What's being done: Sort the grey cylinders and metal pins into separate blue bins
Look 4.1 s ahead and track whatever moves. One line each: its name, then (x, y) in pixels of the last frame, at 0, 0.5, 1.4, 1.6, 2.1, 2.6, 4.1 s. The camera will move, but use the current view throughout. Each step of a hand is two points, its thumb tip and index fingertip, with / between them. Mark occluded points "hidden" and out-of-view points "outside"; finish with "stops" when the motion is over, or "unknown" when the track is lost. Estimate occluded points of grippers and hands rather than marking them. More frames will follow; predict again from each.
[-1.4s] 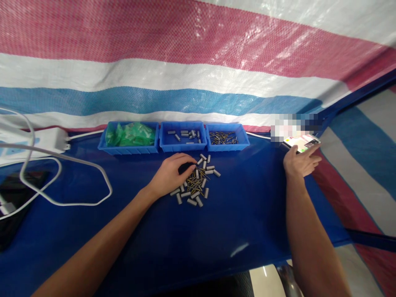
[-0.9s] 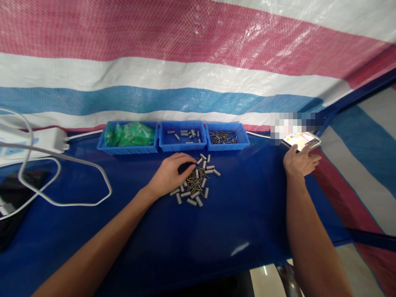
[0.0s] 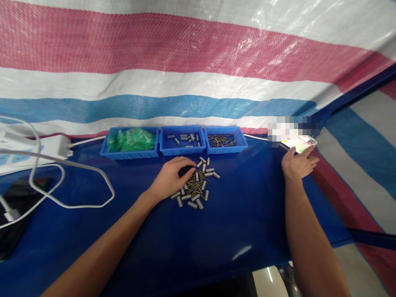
smartphone with lit screen: (295, 140) (294, 140) (293, 139) (287, 139) stops

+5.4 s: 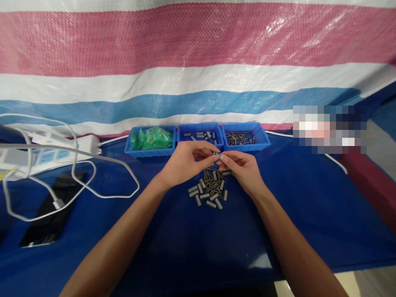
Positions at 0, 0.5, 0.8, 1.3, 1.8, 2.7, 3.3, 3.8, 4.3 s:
grey cylinder: (218, 156) (199, 139) hidden hidden hidden hidden hidden hidden hidden
grey cylinder: (226, 160) (226, 160) (225, 160) (229, 157) (223, 159) (207, 145) hidden hidden hidden
left hand: (221, 160)/(220, 156) (202, 142)/(201, 137) (211, 149)/(212, 148) (212, 152)/(214, 151) (220, 164)/(223, 161) (211, 147)/(207, 145) (207, 146)/(206, 148) (210, 149)/(211, 150) (211, 155)/(216, 148)
right hand: (221, 158)/(218, 157) (231, 156)/(230, 155) (225, 162)/(224, 156) (228, 160)/(229, 153) (226, 155)/(227, 161) (226, 154)/(226, 150) (220, 163)/(216, 164) (223, 163)/(220, 161) (221, 161)/(222, 160)

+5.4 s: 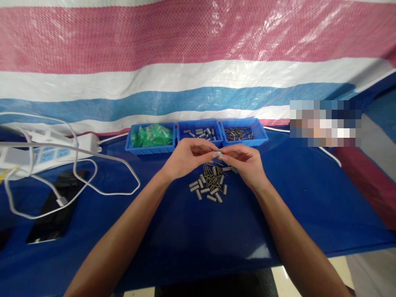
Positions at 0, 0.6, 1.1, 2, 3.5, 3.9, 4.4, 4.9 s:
grey cylinder: hidden (232, 161) (231, 161) (223, 156) (202, 137) hidden hidden hidden
left hand: (221, 156)/(219, 153) (201, 132)/(199, 130) (214, 143)/(212, 144) (224, 160)/(225, 154) (205, 137)/(203, 134) (210, 143)/(211, 141) (213, 148)/(215, 145) (213, 148)/(215, 146)
right hand: (221, 158)/(223, 151) (239, 160)/(236, 154) (232, 162)/(230, 159) (225, 154)/(226, 155) (227, 162)/(228, 160) (223, 159)/(224, 160) (225, 155)/(226, 157) (226, 154)/(227, 156)

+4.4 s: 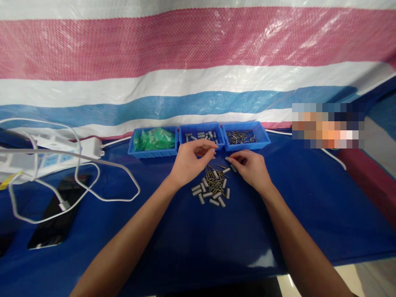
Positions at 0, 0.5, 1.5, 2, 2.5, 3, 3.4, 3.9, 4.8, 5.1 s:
grey cylinder: (228, 158) (229, 158) (224, 156) (217, 148) hidden hidden hidden hidden hidden hidden
grey cylinder: (234, 168) (234, 168) (234, 168) (234, 168) (233, 163) (229, 159) (226, 155) (224, 156) (211, 141) hidden
left hand: (216, 151)/(218, 149) (216, 151)/(218, 149) (224, 160)/(221, 155) (216, 151)/(215, 147) (209, 146)/(212, 143) (225, 161)/(226, 155) (226, 160)/(225, 157) (223, 154)/(222, 161) (212, 142)/(210, 142) (202, 137)/(201, 137)
right hand: (228, 159)/(229, 160) (229, 158)/(230, 160) (227, 162)/(229, 155) (231, 157)/(231, 155) (235, 164)/(233, 160) (232, 155)/(236, 155) (230, 156)/(232, 154) (227, 159)/(228, 155) (227, 165)/(227, 158) (227, 172)/(226, 168)

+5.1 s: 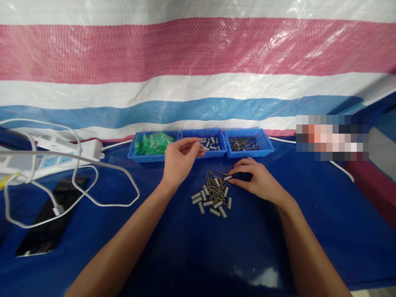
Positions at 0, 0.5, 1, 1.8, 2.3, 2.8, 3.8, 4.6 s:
grey cylinder: (228, 177) (231, 168) (228, 167) (225, 166) (205, 144) hidden hidden hidden
left hand: (204, 143)/(203, 143) (221, 160)/(223, 160) (229, 169)/(229, 165) (228, 169)/(226, 165) (208, 148)/(207, 141) (218, 167)/(227, 166) (218, 171)/(220, 172) (218, 172)/(219, 172)
right hand: (229, 180)/(228, 176) (234, 170)/(232, 168) (232, 164)/(229, 171) (228, 170)/(227, 167) (229, 172)/(229, 170) (226, 174)/(226, 173) (227, 167)/(226, 170) (226, 166)/(225, 168)

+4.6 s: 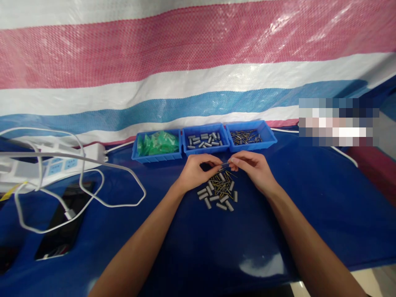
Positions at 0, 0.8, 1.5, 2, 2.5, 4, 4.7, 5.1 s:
left hand: (222, 167)/(222, 166) (219, 163)/(222, 166) (219, 167)/(223, 166) (221, 164)/(224, 164) (221, 164)/(221, 159) (218, 169)/(225, 168) (220, 164)/(220, 159) (221, 166)/(220, 157)
right hand: (230, 160)/(229, 163) (231, 165)/(227, 164) (228, 165)/(227, 167) (231, 160)/(230, 163) (227, 165)/(226, 161) (232, 171)/(230, 169) (229, 169)/(226, 159) (228, 168)/(226, 159)

